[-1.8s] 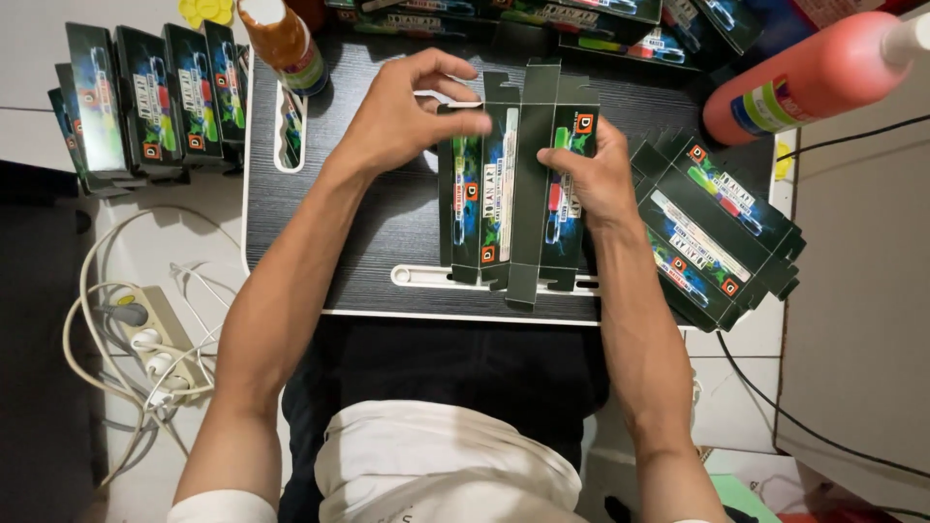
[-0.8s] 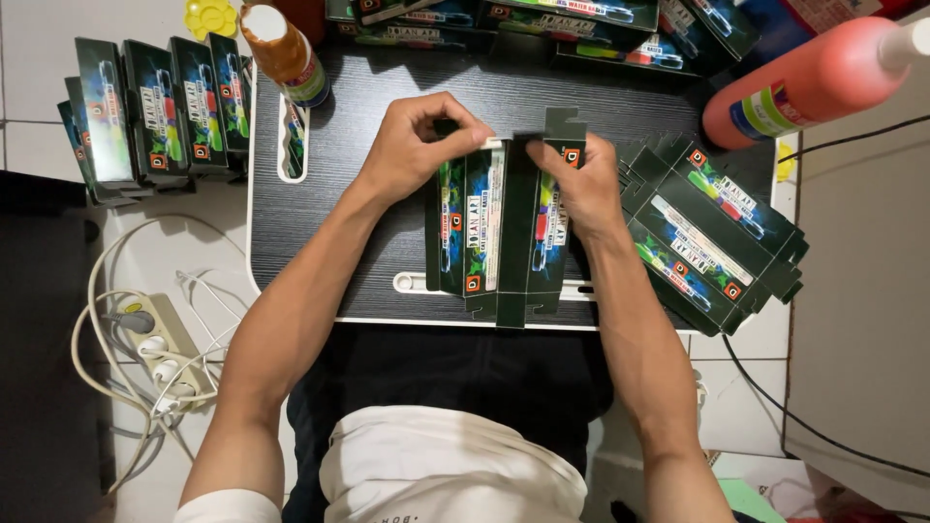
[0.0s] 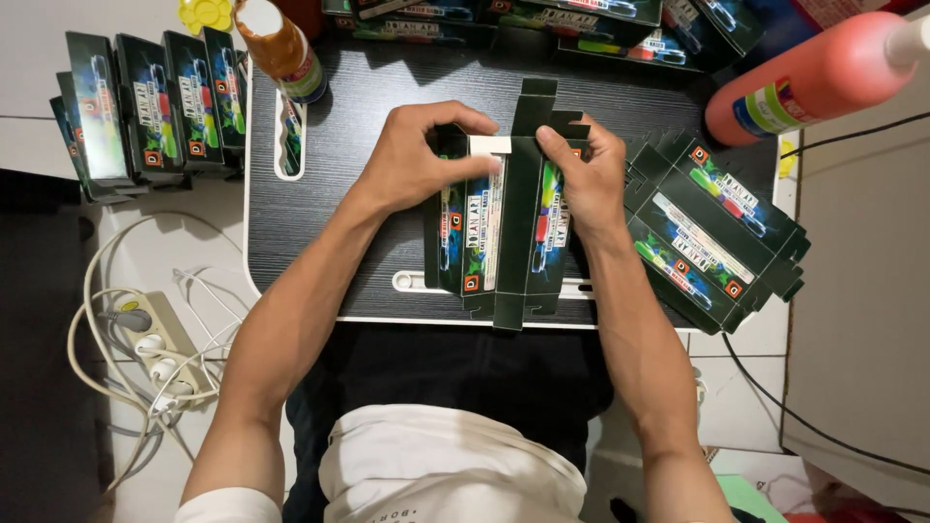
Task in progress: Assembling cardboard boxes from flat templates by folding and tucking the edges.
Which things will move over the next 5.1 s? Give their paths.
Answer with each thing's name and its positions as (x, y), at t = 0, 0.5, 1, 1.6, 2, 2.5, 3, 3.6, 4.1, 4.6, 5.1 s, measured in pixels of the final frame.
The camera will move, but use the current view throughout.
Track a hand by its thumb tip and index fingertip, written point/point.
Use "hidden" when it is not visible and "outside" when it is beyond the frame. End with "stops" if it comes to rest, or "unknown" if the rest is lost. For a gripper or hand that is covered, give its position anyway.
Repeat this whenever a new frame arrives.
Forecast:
dark green printed cardboard box template: (507, 215) (496, 218) (492, 230) (495, 232) (492, 227) (481, 221) (494, 198) (506, 179) (539, 162) (532, 154) (531, 167)
left hand: (491, 172)/(493, 134) (495, 132)/(490, 101) (493, 168)/(502, 168) (523, 171)/(513, 165) (516, 152)/(516, 153) (485, 131)/(475, 79) (480, 124)/(444, 43) (466, 142)/(492, 114) (535, 197)/(546, 153) (506, 157)/(490, 159) (553, 199)/(536, 122)
right hand: (543, 136)/(544, 140) (530, 149)/(536, 140) (528, 157)/(535, 126) (525, 148)/(541, 130) (542, 136)/(542, 119) (546, 166)/(522, 134) (555, 143)/(559, 117) (566, 126)/(620, 93) (631, 150)/(571, 144) (596, 148)/(562, 126) (552, 158)/(524, 103)

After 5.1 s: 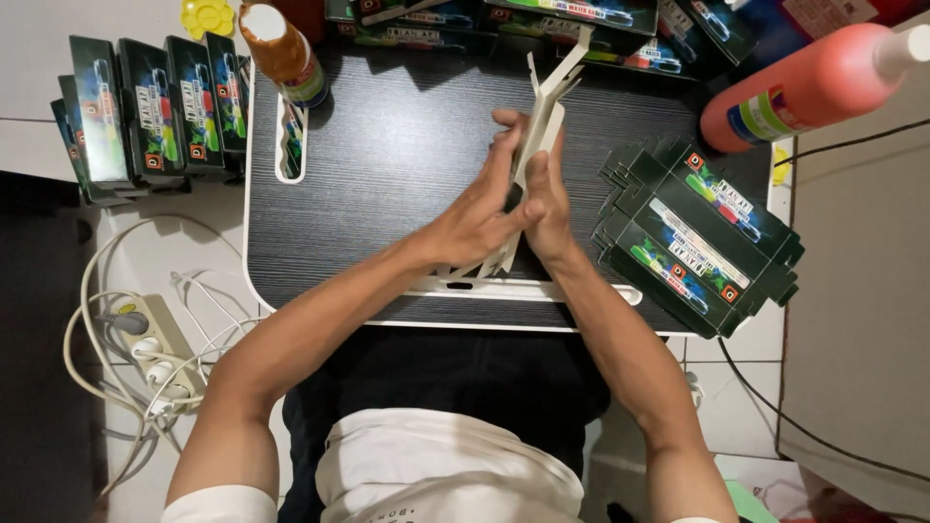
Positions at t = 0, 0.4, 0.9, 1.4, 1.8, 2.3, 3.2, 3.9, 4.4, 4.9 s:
dark green printed cardboard box template: (529, 167) (548, 153) (566, 170) (568, 189) (559, 196) (546, 161) (529, 173) (518, 179) (520, 183) (501, 170)
left hand: (551, 199)/(534, 123) (569, 222)/(538, 128) (525, 170)/(522, 225) (534, 188)/(528, 231) (530, 182)/(519, 235) (533, 196)/(525, 150) (519, 216)/(523, 109) (480, 106)/(492, 67) (468, 107)/(502, 78) (480, 171)/(490, 102)
right hand: (550, 158)/(522, 104) (539, 134)/(556, 110) (661, 145)/(570, 105) (627, 99)/(617, 137) (621, 101)/(609, 143) (664, 101)/(580, 67) (539, 120)/(557, 99) (549, 144)/(554, 95) (558, 118)/(566, 99) (539, 139)/(538, 138)

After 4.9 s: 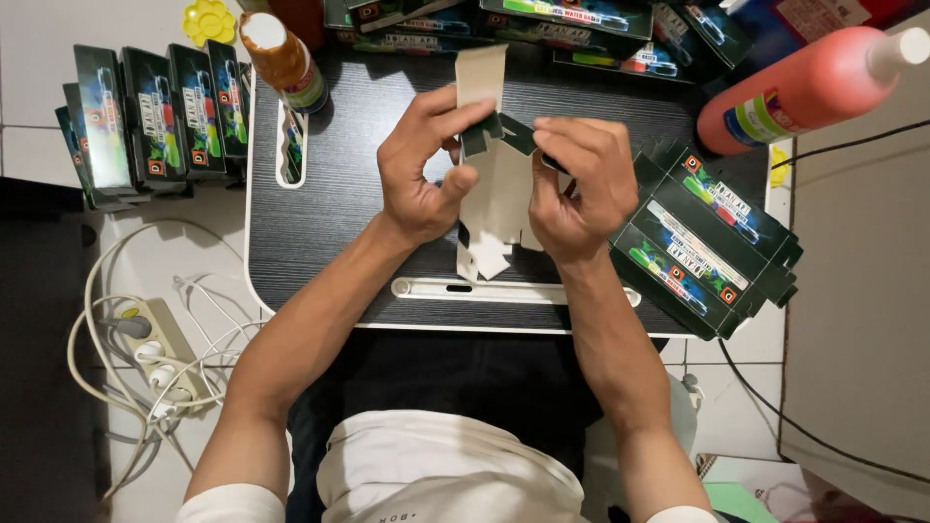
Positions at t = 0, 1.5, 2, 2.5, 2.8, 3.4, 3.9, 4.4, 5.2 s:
dark green printed cardboard box template: (501, 174) (515, 182) (529, 176) (535, 187) (545, 185) (592, 152) (618, 97) (584, 72) (589, 72)
left hand: (480, 175)/(490, 108) (530, 208)/(492, 167) (504, 186)/(487, 163) (521, 213)/(516, 186) (533, 211)/(524, 190) (544, 195)/(539, 167) (540, 185)/(519, 161) (520, 164)/(494, 147) (522, 165)/(502, 155)
right hand: (538, 145)/(537, 143) (504, 228)/(520, 175) (549, 161)/(536, 171) (580, 161)/(567, 146) (604, 151)/(593, 133) (563, 180)/(567, 163) (555, 169)/(574, 204) (510, 160)/(524, 176) (505, 163)/(515, 181)

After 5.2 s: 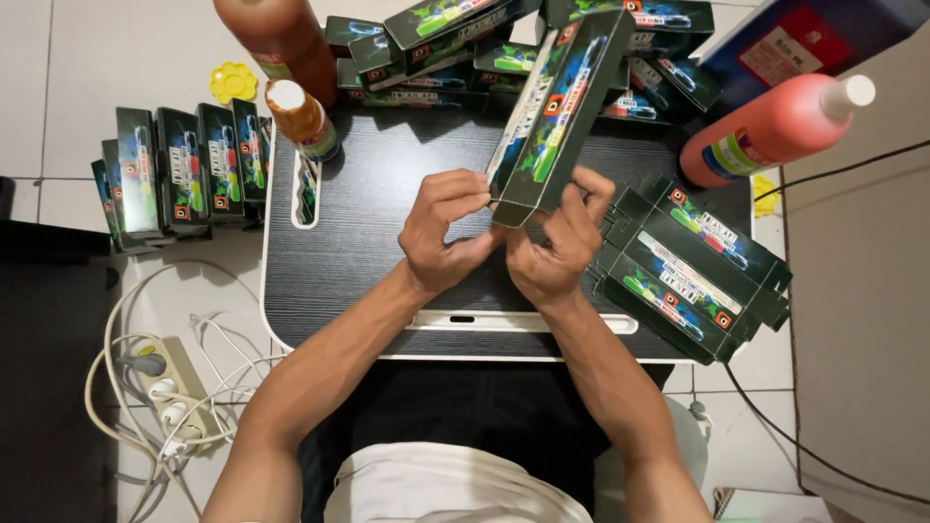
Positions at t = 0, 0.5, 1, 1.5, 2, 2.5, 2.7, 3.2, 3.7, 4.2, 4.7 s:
dark green printed cardboard box template: (559, 119) (557, 118) (549, 107) (559, 117) (568, 117) (603, 167) (587, 173) (506, 198) (507, 211) (514, 223) (516, 225)
left hand: (509, 198)/(490, 190) (508, 200)/(489, 193) (508, 200)/(482, 189) (514, 207)/(485, 196) (513, 213)/(487, 207) (550, 239)/(542, 221) (537, 323)/(555, 201) (494, 205)/(481, 115) (504, 226)/(488, 139) (506, 222)/(485, 137) (512, 230)/(511, 155)
right hand: (493, 197)/(503, 212) (492, 198)/(502, 205) (493, 196)/(511, 203) (495, 199)/(510, 209) (571, 186)/(557, 174) (631, 124)/(637, 106) (635, 126)/(629, 114) (498, 177)/(525, 138) (513, 191)/(549, 130) (481, 195)/(519, 167) (481, 189)/(516, 135)

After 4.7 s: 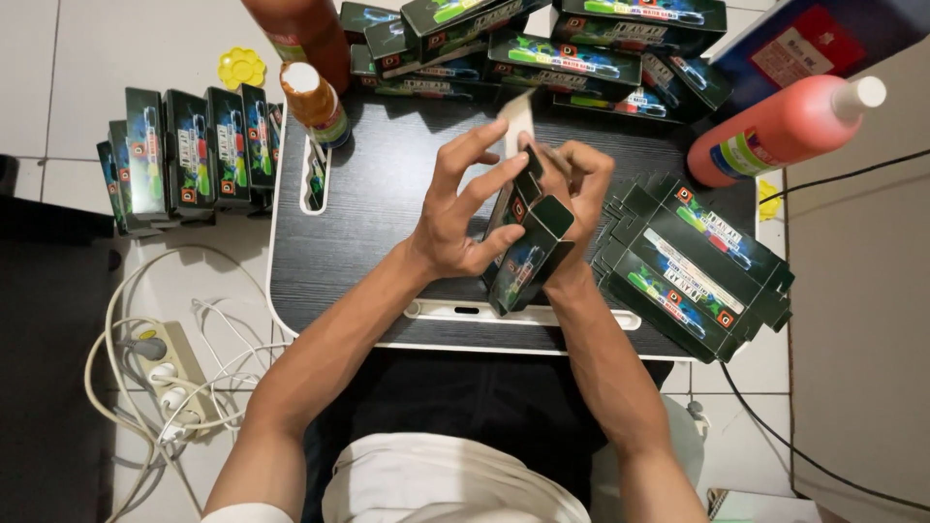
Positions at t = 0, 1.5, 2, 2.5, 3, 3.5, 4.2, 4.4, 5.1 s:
dark green printed cardboard box template: (529, 225) (521, 222) (519, 224) (518, 238) (526, 252) (525, 241) (525, 259) (540, 264) (570, 126)
left hand: (526, 230)/(529, 155) (511, 214)/(527, 152) (508, 217)/(525, 159) (490, 206)/(506, 146) (484, 188)/(492, 137) (507, 186)/(510, 142) (509, 166)/(515, 157) (508, 188)/(505, 174) (454, 142)/(441, 133)
right hand: (494, 187)/(532, 135) (544, 191)/(554, 193) (517, 201)/(532, 195) (521, 194)/(523, 190) (526, 185)/(528, 182) (533, 182)/(537, 181) (529, 171)/(528, 171) (534, 175)/(535, 172) (637, 180)/(657, 128)

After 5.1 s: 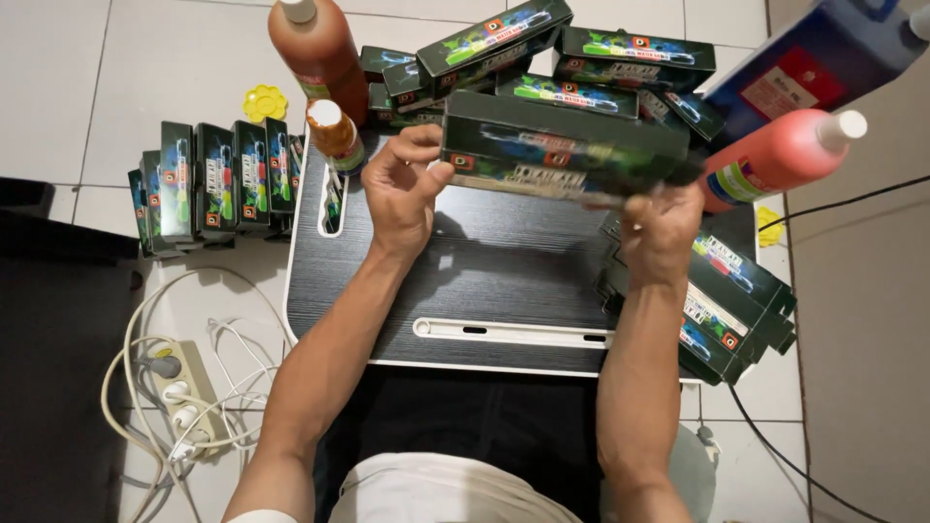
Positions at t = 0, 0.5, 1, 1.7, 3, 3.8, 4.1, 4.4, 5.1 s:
dark green printed cardboard box template: (559, 148) (573, 150) (567, 125) (538, 114) (565, 118) (513, 134) (513, 134) (515, 135) (507, 130)
left hand: (453, 163)/(441, 156) (476, 196)/(451, 148) (513, 221)/(505, 219) (505, 207)/(495, 207) (498, 223)/(487, 169) (437, 167)/(473, 192) (438, 169)/(474, 192) (437, 170)/(473, 196) (432, 172)/(470, 202)
right hand: (624, 196)/(642, 149) (670, 163)/(699, 120) (543, 255)/(584, 238) (512, 216)/(524, 211) (511, 213)/(510, 229) (472, 228)/(468, 244) stops

